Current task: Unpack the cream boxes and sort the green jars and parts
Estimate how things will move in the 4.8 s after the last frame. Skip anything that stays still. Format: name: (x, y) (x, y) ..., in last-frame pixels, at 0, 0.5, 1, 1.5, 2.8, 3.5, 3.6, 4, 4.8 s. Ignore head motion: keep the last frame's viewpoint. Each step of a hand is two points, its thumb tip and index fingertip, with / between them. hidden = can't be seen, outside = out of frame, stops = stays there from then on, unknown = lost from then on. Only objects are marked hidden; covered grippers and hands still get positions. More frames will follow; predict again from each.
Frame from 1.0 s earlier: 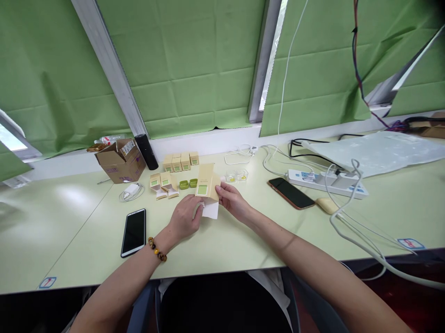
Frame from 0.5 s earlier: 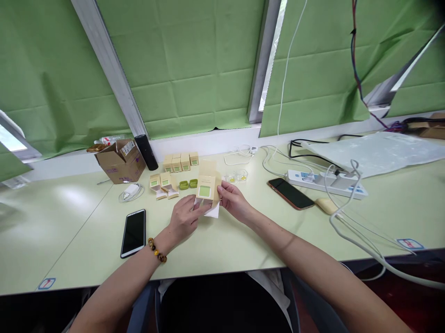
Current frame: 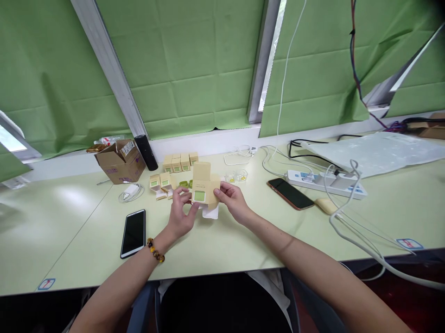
cream carton with green label: (204, 188) (204, 190) (206, 202) (202, 195) (168, 207) (170, 218) (170, 217) (166, 217) (178, 220)
left hand: (198, 204)/(190, 192) (199, 197)/(200, 197) (198, 206)/(207, 209) (197, 196)/(208, 196) (163, 202)/(160, 195) (179, 236)/(174, 220) (180, 237)/(174, 220) (171, 226)/(165, 207) (177, 218)/(180, 205)
right hand: (215, 190)/(210, 187) (218, 189)/(210, 187) (212, 204)/(202, 189) (213, 192)/(216, 192) (212, 193)/(212, 186) (212, 196)/(210, 188) stops

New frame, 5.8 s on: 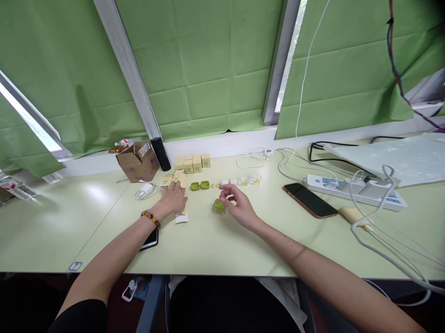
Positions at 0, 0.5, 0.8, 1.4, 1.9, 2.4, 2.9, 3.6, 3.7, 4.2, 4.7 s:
cream carton with green label: (181, 212) (176, 199) stops
green jar shell: (218, 204) (218, 204) (218, 204) (220, 202) (215, 197) (205, 191) stops
clear plastic jar cover: (218, 210) (218, 210) (218, 210) (221, 208) (220, 199) (229, 187) (231, 186) (227, 202) (231, 187) (244, 165) (243, 163)
left hand: (186, 197)/(184, 191) (192, 194)/(190, 183) (213, 207)/(216, 191) (216, 200)/(218, 200) (211, 190)/(208, 194) (202, 185)/(200, 190) (205, 187)/(204, 192) stops
right hand: (222, 197)/(220, 190) (227, 190)/(225, 184) (227, 214)/(224, 199) (219, 213)/(219, 202) (216, 206)/(216, 189) (227, 189)/(231, 180) (228, 192)/(231, 187) (227, 200)/(230, 200) (232, 192)/(233, 192) (253, 164)/(252, 171) (251, 166)/(248, 168)

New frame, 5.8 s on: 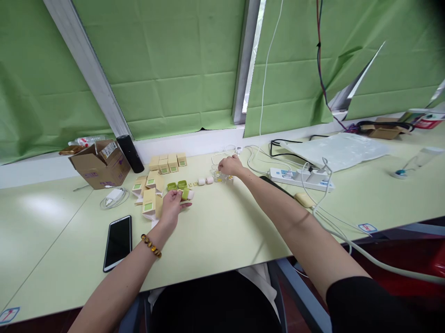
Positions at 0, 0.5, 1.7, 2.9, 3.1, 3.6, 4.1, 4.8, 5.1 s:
green jar shell: (185, 194) (185, 194) (193, 193) (191, 194) (191, 195) (192, 195) (191, 196) (193, 195) (194, 194)
white inner cream pod: (191, 194) (191, 194) (198, 193) (199, 196) (198, 197) (198, 197) (197, 197) (200, 195) (213, 184)
left hand: (182, 189)/(182, 194) (182, 189)/(183, 193) (190, 191)/(187, 193) (197, 198)/(196, 188) (198, 199)/(196, 188) (197, 200)/(197, 189) (194, 200)/(197, 191) (200, 201)/(199, 188) (198, 200)/(195, 189)
right hand: (222, 169)/(221, 171) (222, 170)/(220, 170) (193, 198)/(195, 190) (200, 201)/(193, 190) (199, 200)/(192, 192) (199, 200)/(193, 193) (200, 199)/(192, 192) (201, 198)/(196, 188) (210, 187)/(209, 178)

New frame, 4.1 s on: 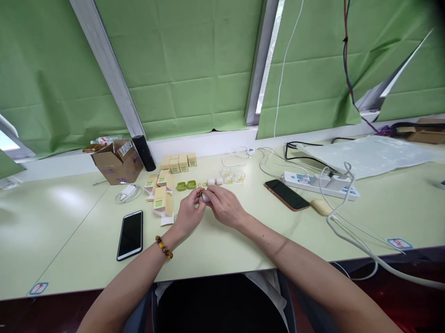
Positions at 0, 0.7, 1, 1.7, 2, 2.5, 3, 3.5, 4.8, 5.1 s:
green jar shell: (200, 195) (203, 195) (204, 194) (203, 192) (203, 191) (203, 192) (202, 192) (203, 193) (205, 193) (210, 197)
white inner cream pod: (206, 197) (209, 195) (223, 185) (226, 178) (224, 179) (222, 182) (215, 168) (217, 173) stops
right hand: (209, 199)/(201, 191) (210, 198)/(205, 188) (220, 187)/(219, 179) (230, 176)/(220, 174) (227, 182)/(223, 170) (224, 190)/(227, 177) (217, 168)/(215, 167) (218, 174)/(216, 171) (211, 202)/(210, 185) (211, 204)/(206, 189)

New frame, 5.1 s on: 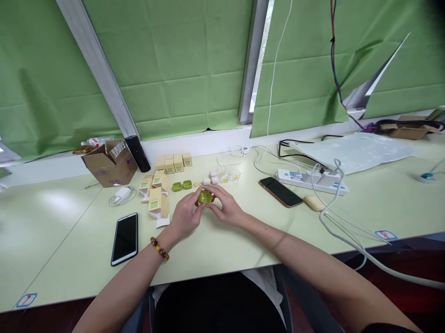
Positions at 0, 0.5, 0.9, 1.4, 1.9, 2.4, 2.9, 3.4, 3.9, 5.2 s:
left hand: (204, 205)/(205, 188) (197, 191)/(193, 194) (196, 192)/(193, 195) (199, 195)/(195, 197) (199, 196)/(196, 197) (201, 197)/(197, 199) (202, 197)/(197, 199) (198, 196)/(197, 190) (202, 202)/(201, 190) (203, 205)/(206, 195)
right hand: (207, 204)/(202, 189) (202, 199)/(197, 186) (198, 199)/(197, 187) (201, 201)/(200, 189) (200, 203)/(199, 190) (200, 203)/(199, 190) (200, 205)/(199, 191) (201, 201)/(201, 186) (207, 203)/(199, 192) (207, 196)/(204, 199)

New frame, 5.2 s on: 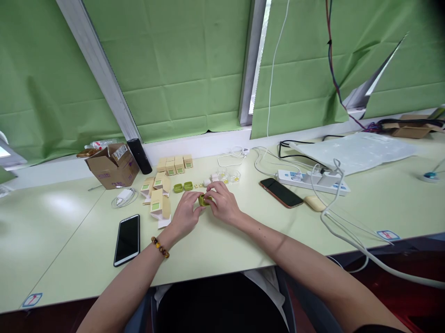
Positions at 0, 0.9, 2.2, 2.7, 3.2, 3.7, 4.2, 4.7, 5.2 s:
green jar shell: (204, 200) (201, 200) (202, 201) (203, 204) (202, 205) (202, 206) (201, 206) (201, 197) (189, 185)
small yellow plastic clip: hidden (221, 175) (199, 177) (202, 188) (205, 188) (202, 189) (202, 189) hidden hidden
left hand: (204, 206)/(206, 196) (203, 206)/(202, 195) (202, 207)/(203, 198) (204, 210)/(203, 201) (203, 211)/(203, 206) (203, 211)/(203, 206) (202, 211)/(202, 205) (199, 204)/(199, 194) (190, 190)/(196, 185)
right hand: (208, 198)/(205, 200) (223, 175)/(221, 176) (202, 174)/(200, 177) (207, 190)/(205, 192) (208, 190)/(206, 190) (204, 190)/(205, 193) (204, 189)/(205, 192) (218, 199)/(216, 197) (217, 201)/(214, 198)

